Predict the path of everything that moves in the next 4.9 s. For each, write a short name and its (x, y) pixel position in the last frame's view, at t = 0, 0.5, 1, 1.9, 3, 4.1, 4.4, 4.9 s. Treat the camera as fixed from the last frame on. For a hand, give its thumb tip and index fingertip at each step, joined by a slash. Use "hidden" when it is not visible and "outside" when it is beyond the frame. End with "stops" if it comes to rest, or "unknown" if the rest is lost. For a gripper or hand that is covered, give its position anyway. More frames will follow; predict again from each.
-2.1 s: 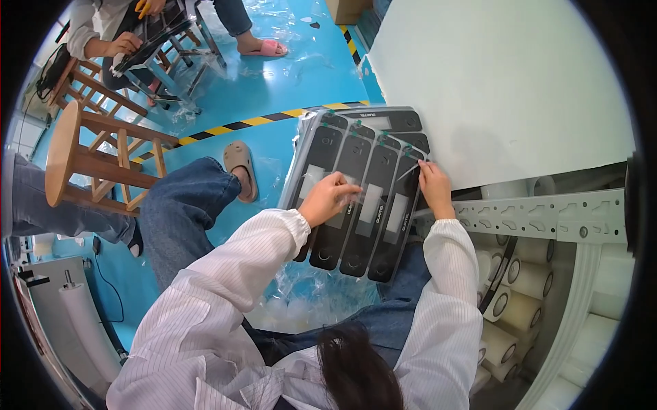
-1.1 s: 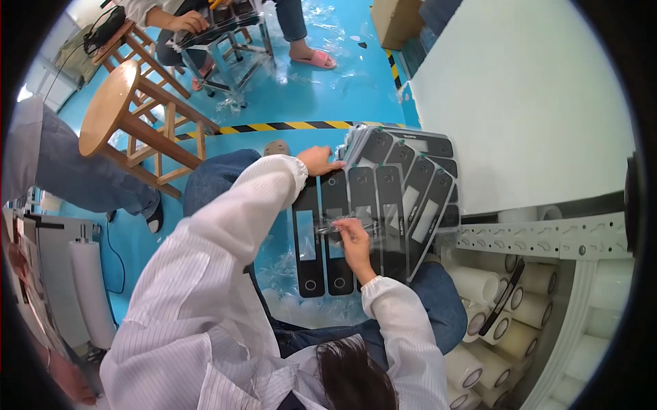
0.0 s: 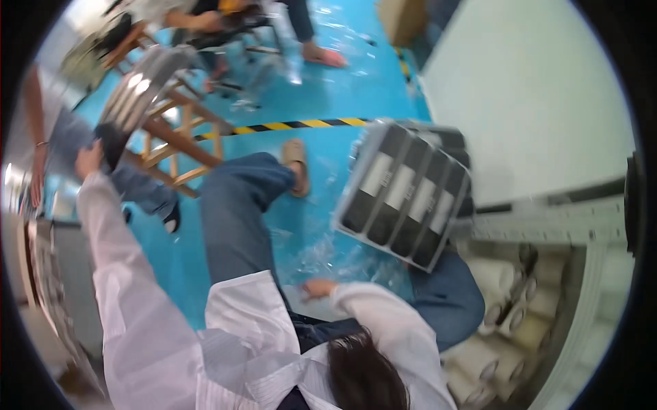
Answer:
sheet of four black panels: (139, 97) (206, 42) (206, 42) hidden hidden hidden hidden hidden
sheet of four black panels: (402, 197) (402, 197) (413, 200) (424, 203) stops
clear protective film: (402, 197) (402, 197) (402, 197) (402, 197) (409, 204) (416, 205) stops
left hand: (103, 131)/(94, 138) (359, 294)/(381, 279) (408, 167)/(415, 149) (404, 171)/(419, 161) (415, 150)/(415, 147) (442, 176)/(443, 173) (443, 183)/(445, 178) (443, 198)/(454, 178)
right hand: (330, 315)/(326, 302) (422, 140)/(418, 134) (422, 167)/(420, 154) (433, 164)/(433, 145) (452, 167)/(454, 156) (468, 185)/(469, 183) (466, 172)/(468, 166) (445, 183)/(449, 183)

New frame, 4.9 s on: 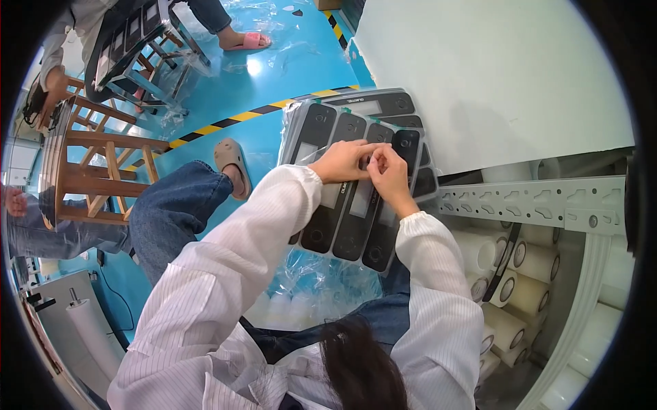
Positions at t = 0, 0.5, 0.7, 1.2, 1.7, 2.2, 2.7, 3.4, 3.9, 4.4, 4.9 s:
sheet of four black panels: (351, 189) (352, 189) (352, 189) (343, 188) (347, 189) (354, 190) (344, 189) (339, 203) (338, 203) (337, 208) (171, 172)
clear protective film: (351, 189) (354, 202) (349, 209) (326, 222) (342, 218) (352, 242) (321, 266) (302, 259) (271, 279) hidden hidden
left hand: (374, 177)/(383, 151) (373, 202)/(372, 200) (376, 213)/(368, 210) (345, 249)/(334, 247) (342, 219)/(333, 213) (320, 257)/(315, 261) (297, 297)/(292, 299) (283, 303)/(281, 296) (228, 281)/(231, 286) (305, 246)/(291, 258) (49, 153)/(88, 132)
right hand: (373, 159)/(378, 159) (373, 198)/(365, 186) (389, 189)/(387, 177) (360, 184)/(371, 163) (355, 216)/(348, 214) (409, 217)/(409, 226) (385, 237)/(371, 236) (401, 229)/(389, 218) (266, 312)/(267, 300) (343, 279)/(343, 266) (302, 282)/(293, 276)

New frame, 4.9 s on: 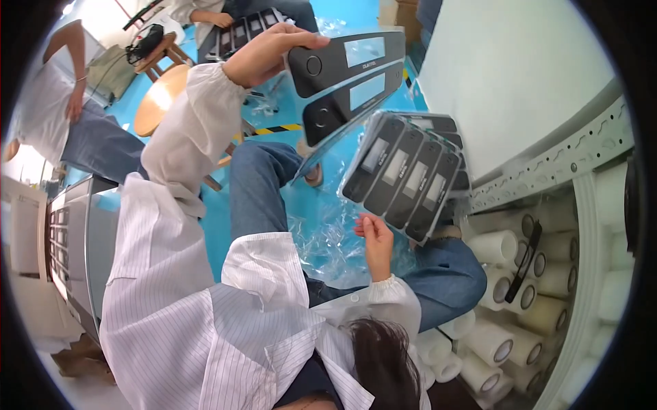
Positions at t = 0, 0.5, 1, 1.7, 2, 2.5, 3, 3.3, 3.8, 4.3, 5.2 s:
sheet of four black panels: (344, 87) (199, 44) (184, 101) (124, 88) hidden hidden hidden hidden hidden hidden hidden
clear protective film: (403, 176) (403, 176) (403, 176) (403, 176) (403, 176) (401, 176) (405, 179) (405, 179) (408, 181) (408, 185) (403, 191)
left hand: (315, 40)/(320, 50) (150, 37)/(157, 33) (144, 146)/(149, 148) (394, 189)/(402, 169) (396, 193)/(404, 171) (395, 194)/(400, 173) (396, 195)/(401, 172) (396, 195)/(402, 172) (397, 173)/(397, 163) (409, 138)/(406, 135) (387, 174)/(388, 171)
right hand: (367, 219)/(359, 217) (351, 208)/(344, 208) (424, 151)/(425, 144) (389, 132)/(390, 119) (409, 150)/(405, 143) (399, 161)/(399, 160) (436, 166)/(430, 151) (412, 142)/(409, 126) (453, 166)/(451, 158) (439, 177)/(437, 171) (425, 187)/(426, 180)

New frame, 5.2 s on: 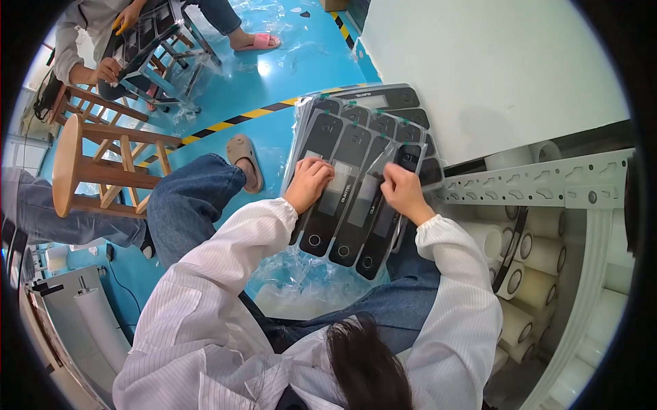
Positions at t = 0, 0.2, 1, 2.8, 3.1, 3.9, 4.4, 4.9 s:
sheet of four black panels: (351, 195) (354, 195) (343, 208) (115, 250) (124, 180) (82, 174) (72, 156) (72, 156)
sheet of four black panels: hidden hidden (246, 289) (246, 289) (246, 289) (325, 196) (348, 168) (356, 174)
clear protective film: (356, 195) (354, 197) (353, 199) (286, 237) hidden hidden hidden hidden
clear protective film: hidden hidden hidden hidden hidden hidden (340, 169) (356, 174)
left hand: (332, 179)/(332, 176) (335, 180)/(336, 177) (364, 202)/(363, 197) (275, 249)/(279, 229) (163, 163)/(191, 117) (77, 213)/(78, 209) (108, 210)/(104, 204) (349, 217)/(348, 179)
right hand: (385, 187)/(385, 178) (386, 170)/(380, 155) (381, 203)/(385, 191) unknown

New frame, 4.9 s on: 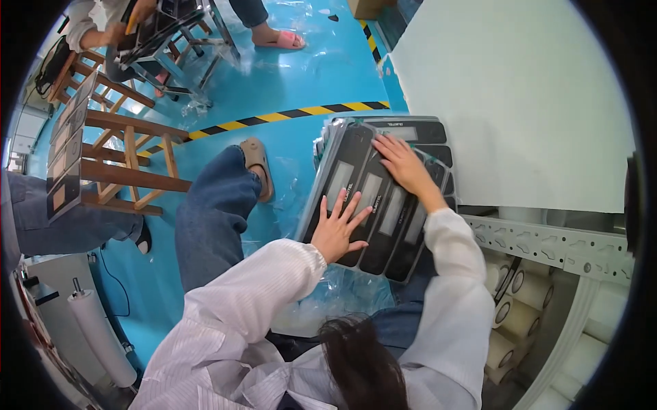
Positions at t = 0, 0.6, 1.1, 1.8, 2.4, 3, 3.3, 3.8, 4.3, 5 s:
sheet of four black panels: (377, 203) (377, 203) (377, 203) (376, 205) (375, 204) (373, 224) (374, 222) (373, 218) (359, 215) (363, 214)
clear protective film: (377, 203) (377, 203) (377, 203) (376, 203) (375, 204) (379, 217) (377, 221) (379, 212) (372, 206) (374, 217)
right hand: (383, 164)/(375, 143) (367, 154)/(361, 132) (385, 152)/(382, 142) (406, 164)/(403, 160) (409, 157)/(402, 145) (417, 194)/(418, 189) (419, 212)/(421, 208) (432, 208)/(436, 193) (427, 208)/(429, 202) (437, 218)/(435, 218)

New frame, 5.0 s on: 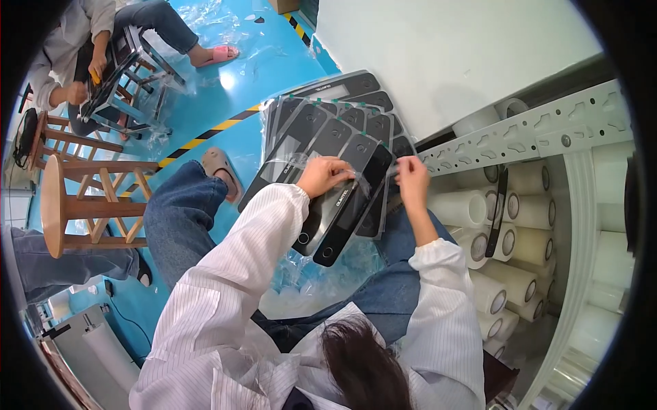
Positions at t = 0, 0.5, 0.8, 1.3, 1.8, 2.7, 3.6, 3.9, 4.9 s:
sheet of four black panels: (318, 179) (309, 170) (312, 166) (330, 160) (317, 145) (302, 145) (37, 146) (47, 195) (44, 191)
clear protective film: (331, 179) (314, 170) (312, 166) (321, 172) (336, 159) (133, 212) hidden hidden hidden
left hand: (353, 178)/(350, 173) (339, 160)/(336, 163) (328, 152)/(326, 157) (206, 151)/(207, 159) (354, 148)/(359, 137) (136, 223)/(135, 215) (100, 202)/(125, 170) (63, 255)/(60, 247) (324, 204)/(312, 167)
right hand: (392, 160)/(392, 162) (368, 164)/(352, 175) (352, 159)/(339, 163) (395, 155)/(387, 155) (371, 154)/(372, 155) (364, 147)/(362, 146) unknown

